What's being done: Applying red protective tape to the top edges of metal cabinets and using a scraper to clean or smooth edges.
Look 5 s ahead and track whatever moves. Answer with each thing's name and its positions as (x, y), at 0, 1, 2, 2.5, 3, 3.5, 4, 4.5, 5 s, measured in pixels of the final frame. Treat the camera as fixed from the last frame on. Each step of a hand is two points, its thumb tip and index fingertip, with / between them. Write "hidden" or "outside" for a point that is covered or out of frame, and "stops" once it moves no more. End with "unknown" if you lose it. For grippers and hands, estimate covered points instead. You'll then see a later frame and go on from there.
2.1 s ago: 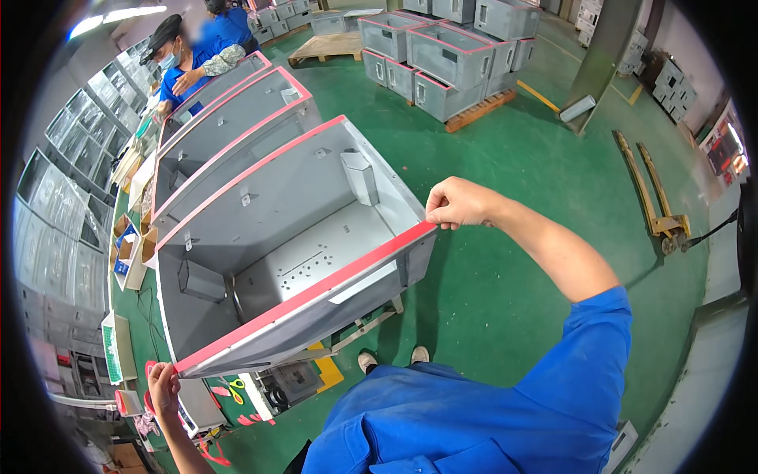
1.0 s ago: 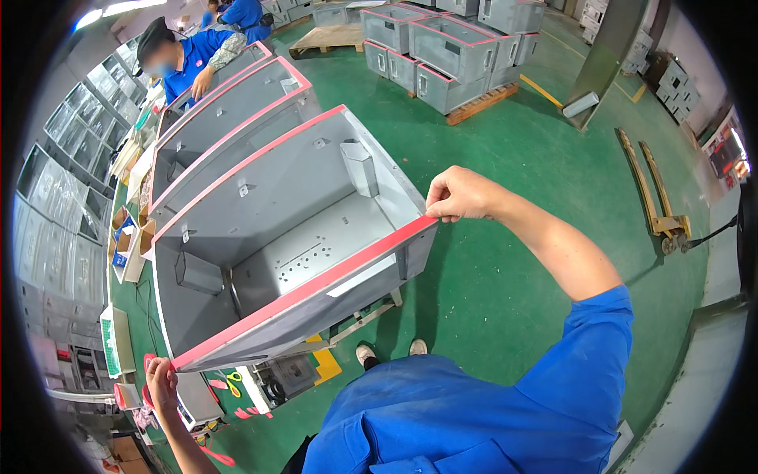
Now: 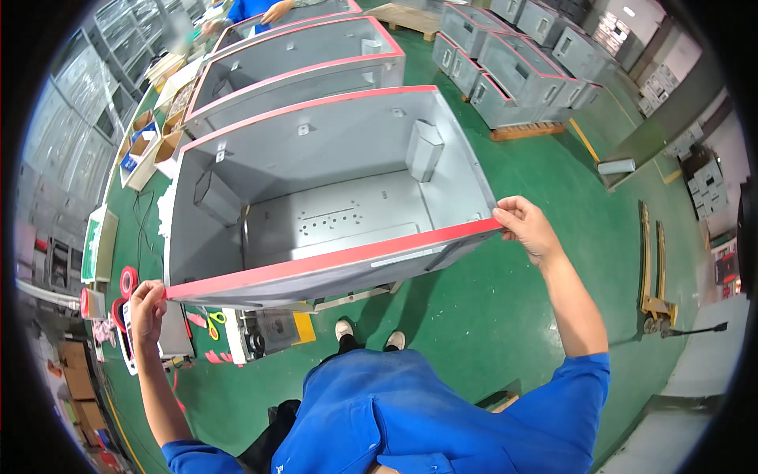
gray metal cabinet: (329, 207) (329, 207) (329, 207) (329, 207) (329, 207) (329, 207) (329, 207) (332, 210) (351, 191)
long red tape strip: (332, 260) (308, 265) (291, 267) (286, 265) (288, 262) (292, 261) (249, 276) (319, 266) (420, 241)
left hand: (157, 285)/(157, 290) (169, 289)/(165, 293) (175, 286)/(171, 291) (177, 284)/(177, 289) (178, 283)/(178, 287) (184, 283)/(176, 272) (171, 292)/(163, 274) (187, 308)/(193, 283) (282, 348)/(270, 315)
right hand: (496, 210)/(497, 209) (408, 264)/(409, 224) (348, 282)/(337, 243) (313, 287)/(297, 256) (315, 284)/(297, 254) (315, 283)/(298, 254) (186, 318)/(177, 293) (491, 224)/(507, 206) (487, 176)/(496, 158)

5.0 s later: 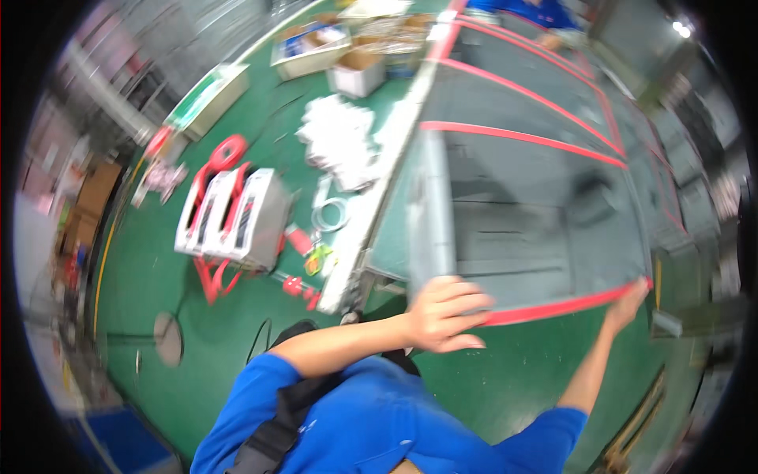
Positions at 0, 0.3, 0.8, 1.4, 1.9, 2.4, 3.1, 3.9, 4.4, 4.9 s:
gray metal cabinet: (521, 225) (495, 221) (511, 235) stops
short red tape strip: (226, 282) (226, 282) (262, 332) (347, 339) (435, 250) (443, 215) (446, 217) stops
left hand: (478, 347)/(486, 313) (318, 295)/(307, 275) (259, 337)/(264, 336) (298, 303)/(306, 296) (378, 143)/(381, 140) (418, 106)/(412, 107) (434, 111)/(429, 113) (432, 111)/(429, 114) (433, 112)/(431, 114) (438, 114)/(434, 116)
right hand: (631, 290)/(640, 280) (441, 331)/(458, 301) (264, 338)/(259, 317) (395, 381)/(399, 373) (484, 348)/(483, 345) (470, 323)/(469, 325) (462, 318)/(463, 324) (460, 317)/(463, 326) (460, 319)/(464, 326) (461, 338)/(476, 328)

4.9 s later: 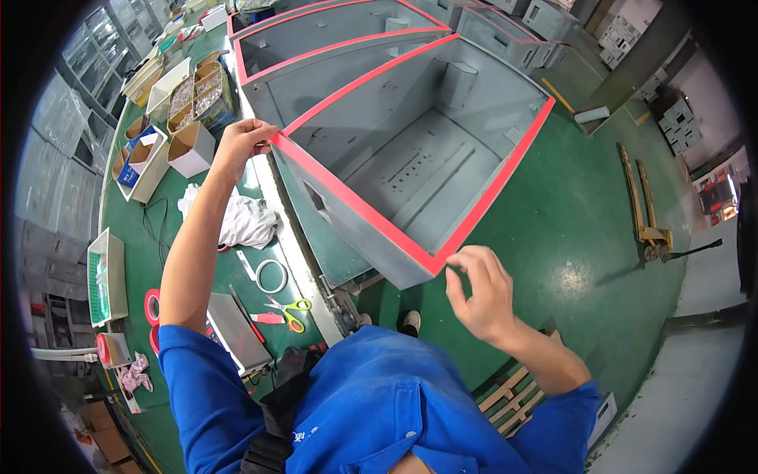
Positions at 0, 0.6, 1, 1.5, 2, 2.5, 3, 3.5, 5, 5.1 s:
short red tape strip: (353, 201) (346, 195) (345, 192) (342, 191) (342, 191) (331, 190) (378, 202) (359, 203) (272, 167) (272, 167)
short red tape strip: hidden hidden hidden hidden hidden hidden hidden hidden (461, 310) (472, 300)
left hand: (273, 128)/(271, 132) (282, 134)/(280, 135) (290, 132)/(288, 134) (289, 134)/(288, 135) (288, 136)/(287, 136) (276, 134)/(277, 127) (261, 143)/(267, 134) (286, 148)/(273, 129) (458, 326)/(453, 320) (469, 316)/(465, 311)
right hand: (449, 274)/(452, 257) (437, 286)/(439, 265) (441, 286)/(443, 264) (442, 286)/(444, 264) (442, 286)/(444, 265) (433, 288)/(433, 258) (280, 163)/(289, 126) (417, 305)/(437, 261) (474, 308)/(467, 306) (485, 297)/(478, 294)

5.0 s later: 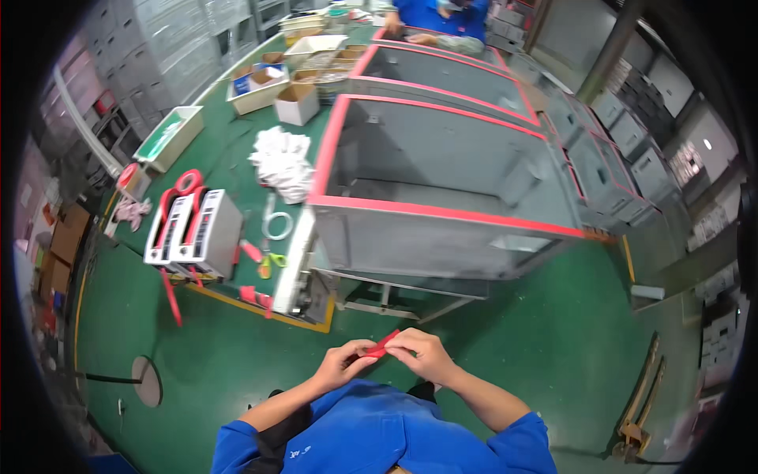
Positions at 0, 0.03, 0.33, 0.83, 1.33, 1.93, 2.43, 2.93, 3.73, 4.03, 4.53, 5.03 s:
short red tape strip: (381, 346) (397, 347) (520, 347) (577, 231) (555, 179) (548, 180) (548, 182) (548, 183) (548, 182) (549, 183) stops
left hand: (370, 359)/(370, 351) (386, 359)/(386, 353) (505, 346)/(504, 346) (546, 275)/(545, 271) (546, 242)/(547, 243) (567, 242)/(564, 247) (567, 243)/(564, 249) (566, 246)/(565, 252) (566, 246)/(565, 251) (567, 246)/(565, 251) (568, 239)/(567, 245) (563, 237)/(560, 244)
right hand: (391, 351)/(387, 345) (408, 351)/(404, 344) (531, 332)/(527, 320) (599, 203)/(598, 199) (556, 136)/(555, 136) (531, 136)/(527, 135) (531, 138)/(528, 137) (532, 138)/(529, 138) (532, 137)/(530, 137) (532, 138)/(528, 137) (529, 134)/(526, 136) (526, 132)/(527, 134)

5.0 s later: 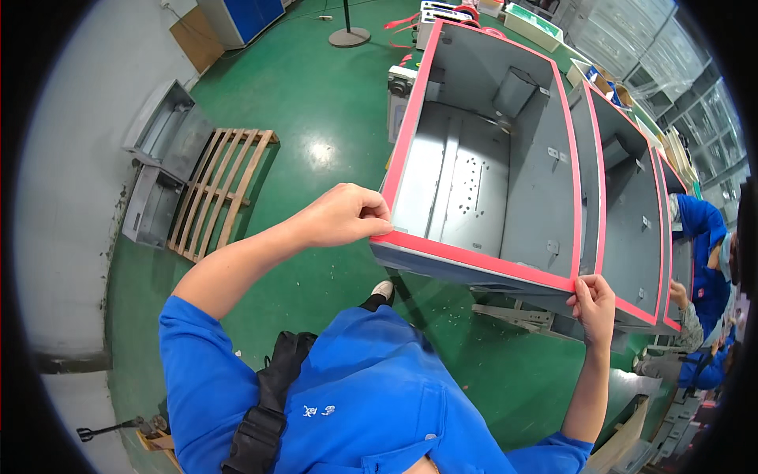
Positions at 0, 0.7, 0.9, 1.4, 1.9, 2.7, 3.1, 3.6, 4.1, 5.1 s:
gray metal cabinet: (483, 172) (483, 172) (483, 172) (483, 172) (483, 172) (483, 172) (483, 172) (483, 172) (483, 172) (489, 150)
long red tape strip: (409, 124) (409, 124) (409, 124) (409, 124) (409, 124) (409, 124) (409, 124) (409, 124) (409, 124) (419, 94)
short red tape strip: (480, 261) (477, 261) (479, 263) (483, 261) (491, 268) (470, 266) (476, 263) (493, 270) (480, 267) (502, 227)
left hand: (386, 227)/(379, 227) (386, 233)/(378, 232) (387, 235)/(380, 232) (374, 249)/(396, 225) (363, 252)/(391, 248) (509, 274)/(515, 291) (485, 260)/(506, 267) (357, 236)/(381, 254) (359, 157)/(380, 157) (435, 26)/(449, 27)
right hand: (579, 279)/(577, 285) (581, 279)/(578, 284) (581, 280)/(578, 286) (567, 293)/(576, 267) (560, 316)/(586, 284) (482, 336)/(526, 312) (464, 286)/(491, 265) (545, 306)/(571, 285) (385, 272)/(420, 254) (489, 274)/(516, 301)

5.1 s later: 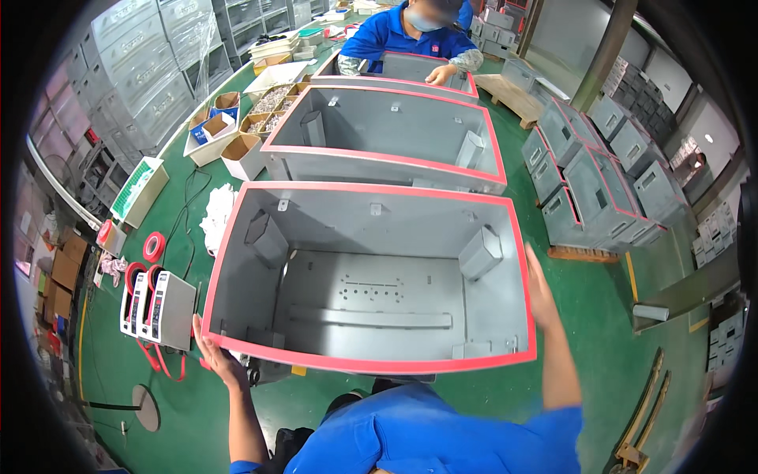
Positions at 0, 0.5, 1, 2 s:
gray metal cabinet: (370, 278) (374, 265) (372, 241) (382, 256)
long red tape strip: (367, 365) (362, 343) (353, 312) (377, 266)
short red tape strip: (220, 255) (231, 221) (240, 196) (248, 196)
short red tape strip: (525, 273) (519, 251) (510, 235) (518, 233)
left hand: (204, 336)/(196, 315) (204, 305)/(206, 289) (210, 270)/(212, 257) (223, 230)/(226, 220)
right hand: (533, 274)/(530, 249) (541, 336)/(531, 311) (535, 318)/(527, 295) (521, 305)/(515, 293)

